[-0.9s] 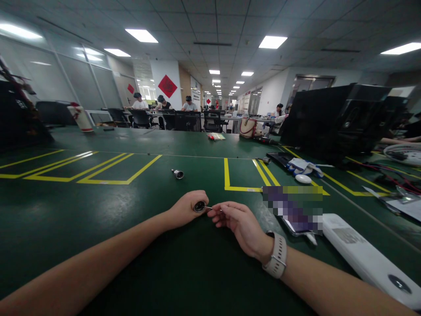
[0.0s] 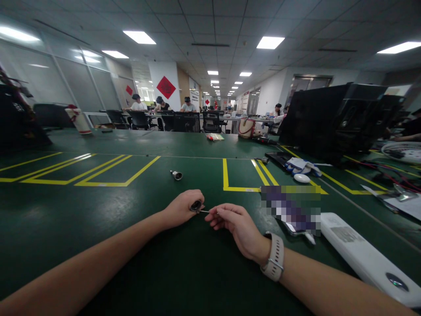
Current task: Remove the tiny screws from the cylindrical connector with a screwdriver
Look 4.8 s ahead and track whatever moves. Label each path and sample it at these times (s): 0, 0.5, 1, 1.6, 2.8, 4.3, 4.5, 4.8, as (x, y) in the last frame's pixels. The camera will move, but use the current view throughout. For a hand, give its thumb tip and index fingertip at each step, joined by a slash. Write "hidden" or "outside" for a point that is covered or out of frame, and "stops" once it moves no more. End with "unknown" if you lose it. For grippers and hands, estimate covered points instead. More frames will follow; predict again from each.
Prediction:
purple-handled screwdriver: (212, 212) (217, 215) (209, 222) (216, 213) (212, 210) stops
right hand: (216, 209)/(209, 213) (213, 214)/(204, 216) (207, 228)/(196, 223) (211, 214)/(204, 214) (213, 212)/(207, 215) (211, 211)/(206, 214) (216, 206)/(210, 209) (216, 206)/(212, 208)

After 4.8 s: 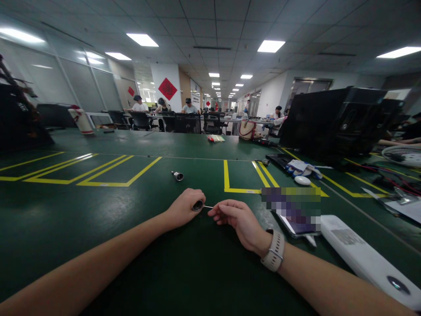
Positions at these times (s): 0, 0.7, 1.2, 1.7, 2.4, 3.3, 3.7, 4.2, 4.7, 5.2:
right hand: (219, 206)/(214, 209) (221, 207)/(216, 214) (211, 219)/(202, 214) (212, 215)/(205, 216) (216, 211)/(208, 212) (215, 210)/(209, 214) (219, 207)/(213, 212) (218, 208)/(211, 211) (219, 208)/(214, 213) (228, 202)/(223, 209)

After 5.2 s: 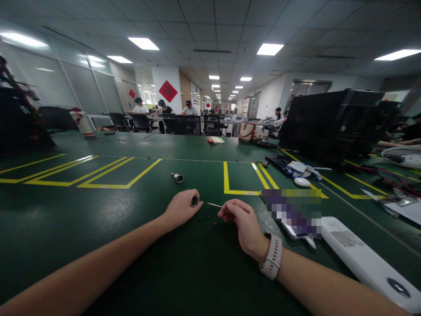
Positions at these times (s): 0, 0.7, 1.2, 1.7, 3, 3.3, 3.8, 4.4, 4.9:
cylindrical metal connector: (195, 201) (196, 204) (201, 206) hidden (188, 255) (183, 254) (183, 234) (179, 223) (191, 235)
purple-handled screwdriver: (222, 207) (223, 205) (226, 203) (227, 202) (225, 211) (224, 231) (218, 236) (222, 236) (220, 239)
left hand: (201, 202)/(197, 204) (205, 203)/(202, 205) (212, 207)/(209, 209) (211, 213)/(209, 218) (193, 279)/(201, 239) (180, 264)/(188, 254) (178, 237)/(193, 229) (182, 232)/(188, 214) (196, 249)/(204, 228)
right hand: (227, 204)/(223, 211) (226, 204)/(223, 208) (228, 202)/(224, 205) (228, 201)/(225, 205) (222, 200)/(219, 212) (217, 210)/(224, 233) (211, 217)/(215, 239) (216, 217)/(222, 239) (211, 221)/(218, 244)

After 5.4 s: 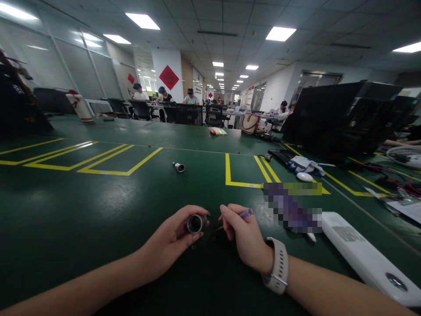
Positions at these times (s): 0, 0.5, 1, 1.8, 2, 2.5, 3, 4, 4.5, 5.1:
cylindrical metal connector: (195, 224) (186, 214) (188, 213) (187, 219) (186, 219) (184, 214) (186, 211) (191, 216) (189, 222) (186, 211)
purple-handled screwdriver: (229, 224) (226, 225) (218, 236) (207, 250) (207, 252) (231, 216) (233, 220) (218, 237) (214, 245) (219, 231)
left hand: (200, 235)/(208, 216) (188, 223)/(195, 202) (191, 219)/(195, 201) (193, 216)/(198, 207) (191, 218)/(197, 208) (189, 212)/(193, 203) (191, 214)/(193, 199) (193, 225)/(197, 206) (191, 221)/(197, 211) (189, 216)/(188, 201)
right hand: (221, 206)/(226, 230) (213, 210)/(221, 233) (208, 236)/(211, 247) (194, 255)/(196, 259) (194, 256)/(195, 260) (220, 201)/(219, 221) (220, 201)/(225, 222) (203, 234)/(202, 238) (198, 244)/(197, 248) (205, 217)/(210, 238)

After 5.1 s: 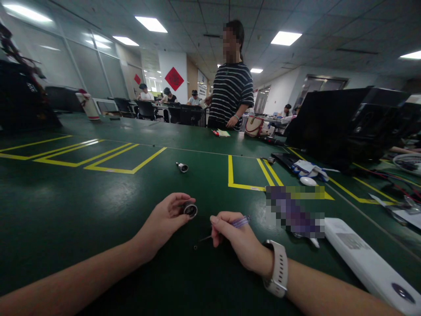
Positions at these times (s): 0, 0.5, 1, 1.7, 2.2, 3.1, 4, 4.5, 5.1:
cylindrical metal connector: (190, 211) (191, 212) (192, 213) (195, 223) (194, 223) (199, 192) (200, 201) stops
purple-handled screwdriver: (223, 232) (223, 236) (225, 242) (220, 242) (221, 243) (223, 206) (226, 208) stops
tiny screw: (195, 248) (197, 248) (197, 221) hidden hidden hidden hidden hidden hidden
left hand: (194, 215)/(193, 200) (195, 216)/(195, 202) (198, 215)/(198, 203) (197, 221)/(203, 213) (196, 220)/(202, 213) (208, 197)/(205, 191) (209, 202)/(202, 205) stops
right hand: (210, 217)/(213, 238) (205, 225)/(210, 249) (208, 233)/(209, 245) (205, 238)/(202, 241) (205, 237)/(204, 243) (227, 202)/(216, 204) (220, 208)/(216, 208) (217, 210)/(212, 210) (220, 206)/(217, 208)

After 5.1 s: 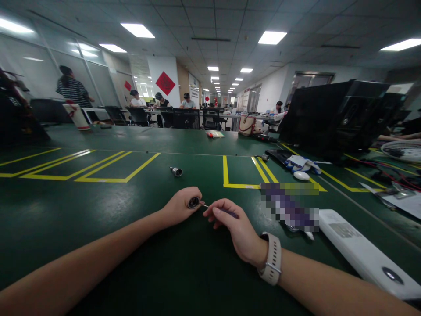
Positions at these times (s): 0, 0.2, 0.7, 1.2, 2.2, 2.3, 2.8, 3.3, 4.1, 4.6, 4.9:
purple-handled screwdriver: (218, 210) (216, 211) (217, 210) (220, 211) (223, 215) (223, 216) (224, 216) (224, 215) (216, 216) (215, 213) (217, 212)
left hand: (204, 203)/(197, 206) (203, 203)/(199, 208) (205, 206)/(196, 208) (204, 207)/(199, 211) (204, 208)/(199, 210) (204, 208)/(199, 210) (207, 214)/(200, 213) (203, 205)/(198, 207) stops
right hand: (212, 209)/(209, 211) (210, 211)/(206, 214) (213, 210)/(209, 212) (214, 208)/(211, 212) (219, 210)/(216, 219) (219, 210)/(216, 219) (219, 210)/(217, 220) (219, 209)/(217, 220) (208, 216)/(204, 222) (208, 216)/(202, 215) (209, 213)/(204, 213)

